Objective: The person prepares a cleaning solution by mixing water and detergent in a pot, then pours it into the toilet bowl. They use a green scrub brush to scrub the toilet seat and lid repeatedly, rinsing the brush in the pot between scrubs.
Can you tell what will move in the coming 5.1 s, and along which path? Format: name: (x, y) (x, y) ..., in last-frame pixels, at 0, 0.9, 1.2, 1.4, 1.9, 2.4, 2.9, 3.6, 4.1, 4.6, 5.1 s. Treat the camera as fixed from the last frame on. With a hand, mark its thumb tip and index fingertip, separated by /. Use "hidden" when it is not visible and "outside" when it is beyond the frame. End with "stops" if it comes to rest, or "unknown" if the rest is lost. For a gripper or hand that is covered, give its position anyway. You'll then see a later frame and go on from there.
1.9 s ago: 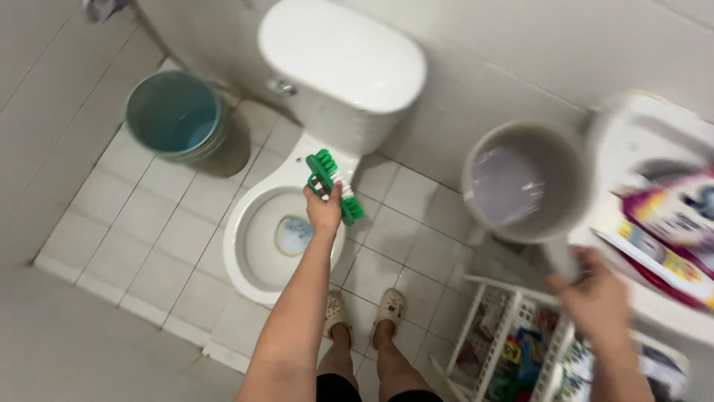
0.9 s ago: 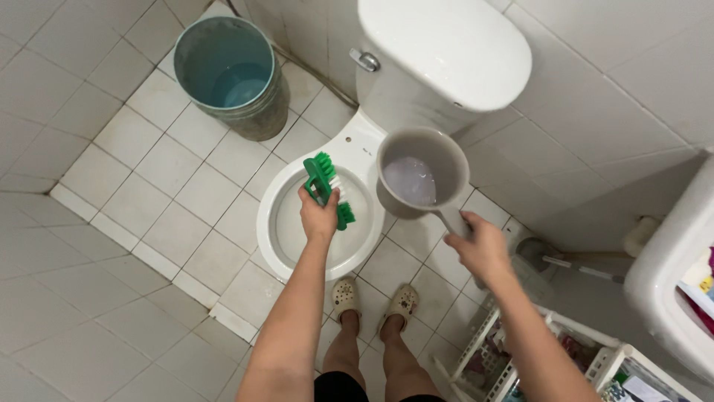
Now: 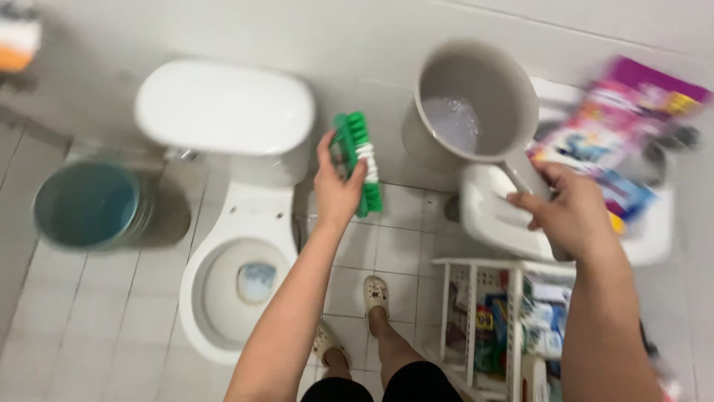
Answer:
green scrub brush: (358, 163) (522, 107) (521, 113) (524, 120) (432, 134) (239, 205) (232, 166) (279, 172) (263, 172) (244, 163) (236, 162)
grey plastic water dipper: (473, 107) (586, 128) (575, 146) (572, 156) (582, 163) hidden hidden hidden hidden hidden hidden
left hand: (363, 167)/(332, 136) (527, 122)/(520, 75) (527, 126)/(519, 78) (529, 134)/(519, 86) (440, 142)/(413, 108) (238, 200)/(207, 209) (238, 167)/(208, 176) (274, 168)/(245, 176) (265, 173)/(235, 181) (246, 162)/(215, 171) (239, 163)/(211, 173)
right hand: (514, 200)/(522, 169) (599, 208)/(613, 184) (581, 214)/(610, 188) (571, 216)/(614, 192) (488, 145)/(534, 94) (231, 138)/(219, 109) (224, 121)/(207, 105) stops

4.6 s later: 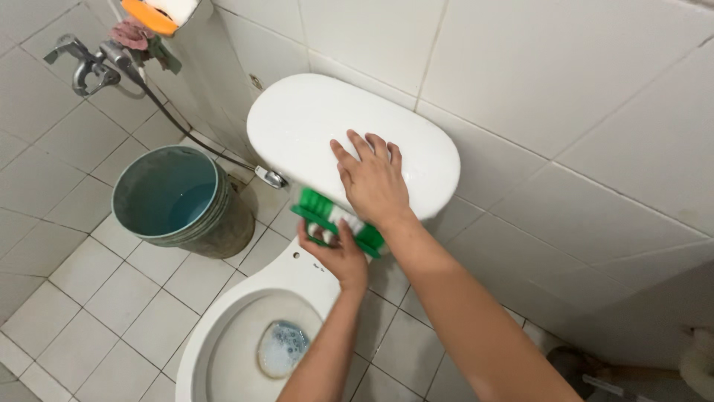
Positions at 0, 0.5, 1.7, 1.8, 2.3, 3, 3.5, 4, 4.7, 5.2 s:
green scrub brush: (338, 222) (330, 217) (381, 275) (407, 288) (417, 283) (414, 246) (418, 237) (410, 249) (323, 276) (214, 273)
left hand: (341, 222)/(304, 218) (332, 220)/(298, 218) (398, 299)/(364, 265) (408, 312)/(386, 274) (403, 241)/(407, 231) (407, 218)/(403, 176) (407, 219)/(403, 178) (411, 221)/(405, 179) (302, 261)/(302, 236) (206, 293)/(195, 260)
right hand: (342, 169)/(335, 143) (341, 173)/(334, 148) (397, 269)/(408, 255) (407, 304)/(418, 292) (432, 272)/(437, 268) (418, 243)/(438, 240) (422, 237)/(443, 232) (417, 244)/(433, 242) (308, 287)/(341, 259) (210, 291)/(226, 281)

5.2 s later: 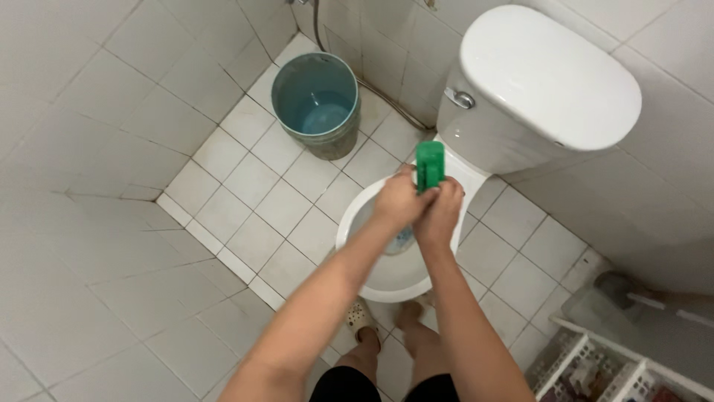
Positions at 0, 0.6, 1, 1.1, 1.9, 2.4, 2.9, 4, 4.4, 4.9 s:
green scrub brush: (430, 173) (396, 127) (400, 62) (412, 52) outside (503, 11) (545, 38) (431, 24) stops
left hand: (435, 186)/(412, 163) (383, 110)/(377, 118) (398, 28)/(389, 37) (416, 19)/(402, 30) outside (511, 23)/(524, 2) (556, 53)/(580, 33) outside/(441, 11) stops
right hand: (421, 187)/(436, 180) (420, 141)/(435, 112) (455, 69)/(475, 51) (457, 70)/(481, 50) (456, 67)/(482, 41) (452, 76)/(478, 51) (459, 73)/(484, 47) (464, 47)/(485, 23) (446, 26)/outside (448, 25)/outside

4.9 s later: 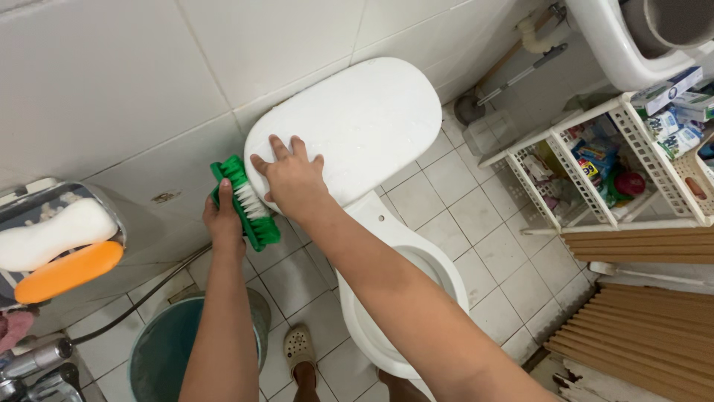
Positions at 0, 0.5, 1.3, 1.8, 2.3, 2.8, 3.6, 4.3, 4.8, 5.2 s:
green scrub brush: (244, 202) (275, 237) (272, 211) (271, 213) (262, 206) (258, 219) (374, 206) (390, 200) (416, 172) (385, 196)
left hand: (223, 183)/(231, 188) (255, 219)/(258, 218) (267, 212)/(267, 212) (263, 213)/(260, 212) (262, 197)/(252, 199) (251, 202)/(247, 204) (376, 229)/(355, 197) (374, 206)/(379, 135) (379, 186)/(381, 147) (384, 181)/(384, 146)
right hand: (269, 202)/(250, 158) (274, 210)/(257, 168) (280, 213)/(271, 175) (278, 215)/(269, 177) (280, 215)/(271, 176) (281, 216)/(270, 178) (365, 246)/(389, 211) (403, 190)/(419, 187) (416, 171)/(431, 166) (388, 199)/(404, 194)

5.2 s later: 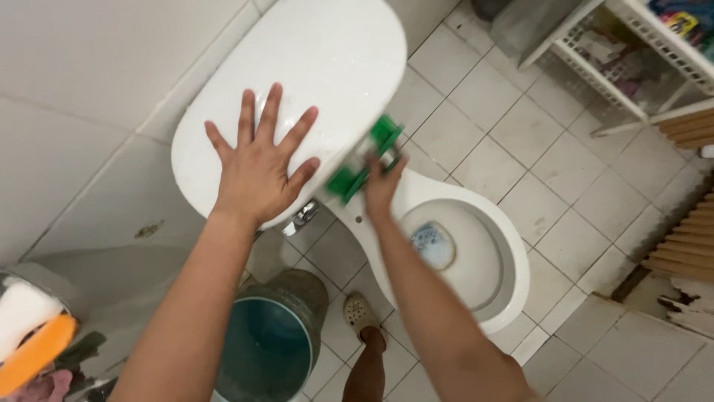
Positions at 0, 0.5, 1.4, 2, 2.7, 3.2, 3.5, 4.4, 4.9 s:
green scrub brush: (366, 159) (352, 164) (348, 191) (340, 211) (389, 142) (393, 150) (367, 176) (386, 121) (332, 90)
left hand: (318, 162)/(311, 113) (326, 133)/(319, 91) (331, 122)/(334, 88) (317, 119)/(320, 86) (306, 124)/(309, 91) (272, 115)/(268, 83) (265, 114)/(259, 83) (267, 99)/(247, 75) (266, 103)/(261, 74)
right hand: (368, 162)/(390, 150) (366, 147)/(377, 145) (373, 179)/(362, 186) (366, 195)/(353, 198) (407, 143)/(393, 147) (416, 146)/(399, 153) (390, 159)/(375, 170) (375, 119)/(387, 136) (308, 102)/(346, 103)

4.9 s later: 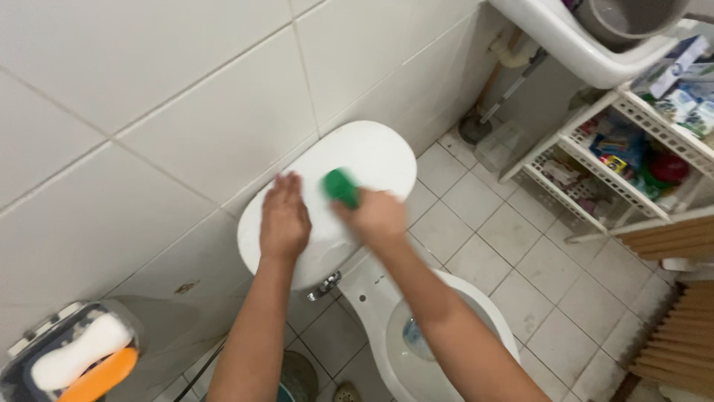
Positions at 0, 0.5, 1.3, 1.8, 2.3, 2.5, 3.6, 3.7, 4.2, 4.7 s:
green scrub brush: (349, 198) (341, 181) (367, 273) (377, 269) (364, 266) (402, 228) (358, 275) (347, 286) (378, 268) (385, 257)
left hand: (296, 202)/(295, 181) (300, 226)/(307, 216) (307, 231)/(297, 210) (327, 228)/(327, 210) (346, 217)/(351, 205) (349, 222)/(353, 210) (379, 222)/(382, 198) (381, 223)/(384, 199) (397, 219)/(401, 200) (392, 213)/(395, 196)
right hand: (331, 205)/(359, 207) (334, 193)/(353, 195) (383, 259)/(379, 266) (391, 252)/(384, 267) (384, 250)/(373, 264) (414, 227)/(400, 235) (376, 260)/(372, 266) (371, 267)/(371, 270) (389, 252)/(385, 265) (393, 249)/(386, 260)

